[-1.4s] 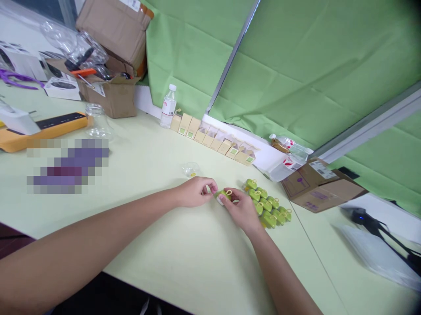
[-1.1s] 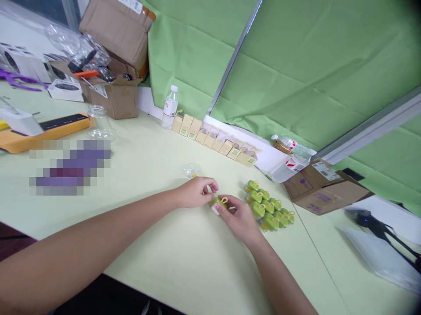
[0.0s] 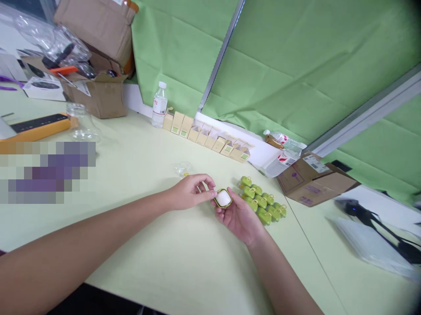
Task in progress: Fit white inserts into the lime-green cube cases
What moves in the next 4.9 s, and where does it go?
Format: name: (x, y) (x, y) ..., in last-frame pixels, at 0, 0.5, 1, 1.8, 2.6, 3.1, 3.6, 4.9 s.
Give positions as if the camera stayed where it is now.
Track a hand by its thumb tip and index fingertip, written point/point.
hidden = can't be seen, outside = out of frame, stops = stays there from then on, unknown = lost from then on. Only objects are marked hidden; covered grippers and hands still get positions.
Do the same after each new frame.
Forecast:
left hand: (216, 194)/(214, 191) (219, 196)/(216, 195) (214, 203)/(220, 192) (214, 201)/(222, 194) (215, 196)/(220, 194) (216, 194)/(219, 195) (214, 198)/(219, 195) (212, 198)/(220, 197)

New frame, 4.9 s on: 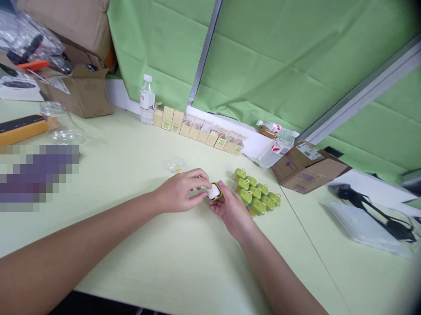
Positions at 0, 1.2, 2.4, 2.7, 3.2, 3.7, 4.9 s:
lime-green cube case: (215, 192) (214, 194) (206, 197) (208, 191) (203, 189) (202, 192) (204, 186)
left hand: (204, 193)/(212, 191) (204, 191)/(206, 194) (199, 192)/(199, 194) (193, 193)/(195, 199) (204, 201)/(214, 178) (205, 196)/(217, 185) (206, 197)/(215, 182)
right hand: (218, 181)/(212, 189) (215, 182)/(210, 191) (208, 204)/(208, 193) (209, 195)/(213, 185) (207, 195)/(210, 181) (207, 195)/(209, 183) (210, 196)/(214, 185)

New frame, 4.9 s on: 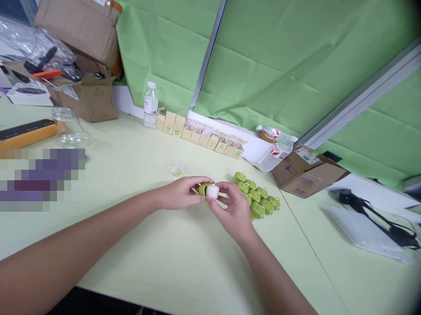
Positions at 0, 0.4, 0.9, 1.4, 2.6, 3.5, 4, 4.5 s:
lime-green cube case: (203, 189) (203, 184) (207, 197) (205, 201) hidden hidden (190, 183) (190, 183)
white insert: (212, 192) (228, 196) (223, 204) (220, 205) (217, 197) (207, 190) stops
left hand: (206, 199)/(215, 185) (203, 194)/(206, 177) (204, 206)/(210, 202) (204, 210)/(211, 205) (202, 195)/(209, 184) (203, 194)/(213, 190) (204, 198)/(215, 193) (204, 198)/(215, 191)
right hand: (209, 198)/(213, 188) (228, 196)/(229, 187) (211, 202)/(206, 202) (208, 206)/(208, 208) (213, 203)/(217, 187) (212, 192)/(213, 193) (216, 194)/(217, 198) (218, 194)/(225, 194)

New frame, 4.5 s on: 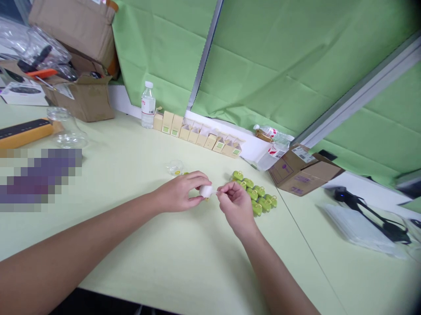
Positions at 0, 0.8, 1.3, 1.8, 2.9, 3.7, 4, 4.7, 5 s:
lime-green cube case: (188, 182) (188, 182) (188, 182) (188, 182) (188, 182) (193, 183) (202, 188) (205, 199) (203, 200)
white insert: (206, 191) (201, 184) (196, 180) (191, 169) (180, 183) hidden hidden (177, 183) (177, 183)
small gold loop: (207, 199) (207, 199) (207, 198) (212, 191) (209, 193) (210, 189) (206, 188) hidden hidden
left hand: (202, 197)/(213, 190) (196, 191)/(207, 183) (193, 185)/(202, 177) (190, 176)/(195, 165) (182, 189)/(188, 179) (196, 188)/(192, 184) (202, 192)/(206, 186) (200, 196)/(212, 196) (200, 196)/(212, 196)
right hand: (217, 193)/(223, 193) (222, 189)/(224, 189) (209, 199)/(204, 200) (217, 188)/(215, 187) (210, 193)/(208, 192) (211, 191)/(208, 187) (210, 193)/(207, 189) (209, 196)/(206, 199) (209, 197)/(205, 203)

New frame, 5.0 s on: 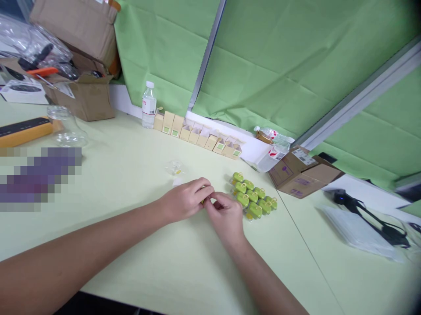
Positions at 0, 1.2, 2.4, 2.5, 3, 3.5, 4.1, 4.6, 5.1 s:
lime-green cube case: (203, 201) (206, 196) (186, 163) (185, 162) (166, 149) (173, 158) (197, 184) (198, 188) (199, 190)
white insert: (178, 182) (178, 182) (178, 182) (178, 182) (178, 182) (197, 176) (207, 185) (207, 188) (208, 191)
left hand: (199, 197)/(212, 197) (204, 199)/(218, 190) (191, 171)/(190, 159) (187, 169)/(187, 158) (170, 155)/(172, 142) (179, 165)/(184, 154) (199, 190)/(207, 177) (201, 194)/(212, 178) (204, 197)/(215, 179)
right hand: (209, 198)/(205, 204) (208, 193)/(207, 189) (206, 196)/(206, 189) (203, 199)/(202, 190) (189, 188)/(189, 182) (194, 181)/(198, 174) (208, 192)/(212, 181) (206, 196)/(209, 182) (208, 198)/(209, 185)

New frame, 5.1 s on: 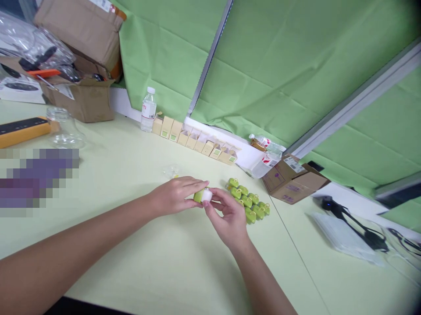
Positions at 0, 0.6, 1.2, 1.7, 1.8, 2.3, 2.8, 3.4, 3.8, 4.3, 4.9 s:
left hand: (202, 202)/(213, 185) (201, 199)/(209, 188) (203, 201)/(209, 181) (202, 200)/(207, 186) (201, 200)/(207, 187) (200, 197)/(206, 188) (202, 200)/(204, 190) (207, 204)/(204, 195) (204, 199)/(203, 191) (202, 197)/(202, 190) (197, 193)/(201, 191)
right hand: (206, 203)/(207, 190) (205, 201)/(214, 189) (210, 199)/(214, 191) (207, 201)/(210, 196) (206, 201)/(209, 196) (209, 199)/(208, 197) (213, 198)/(210, 198) (220, 195)/(217, 196) (222, 196)/(219, 196) (216, 196)/(214, 196) (214, 199)/(211, 201)

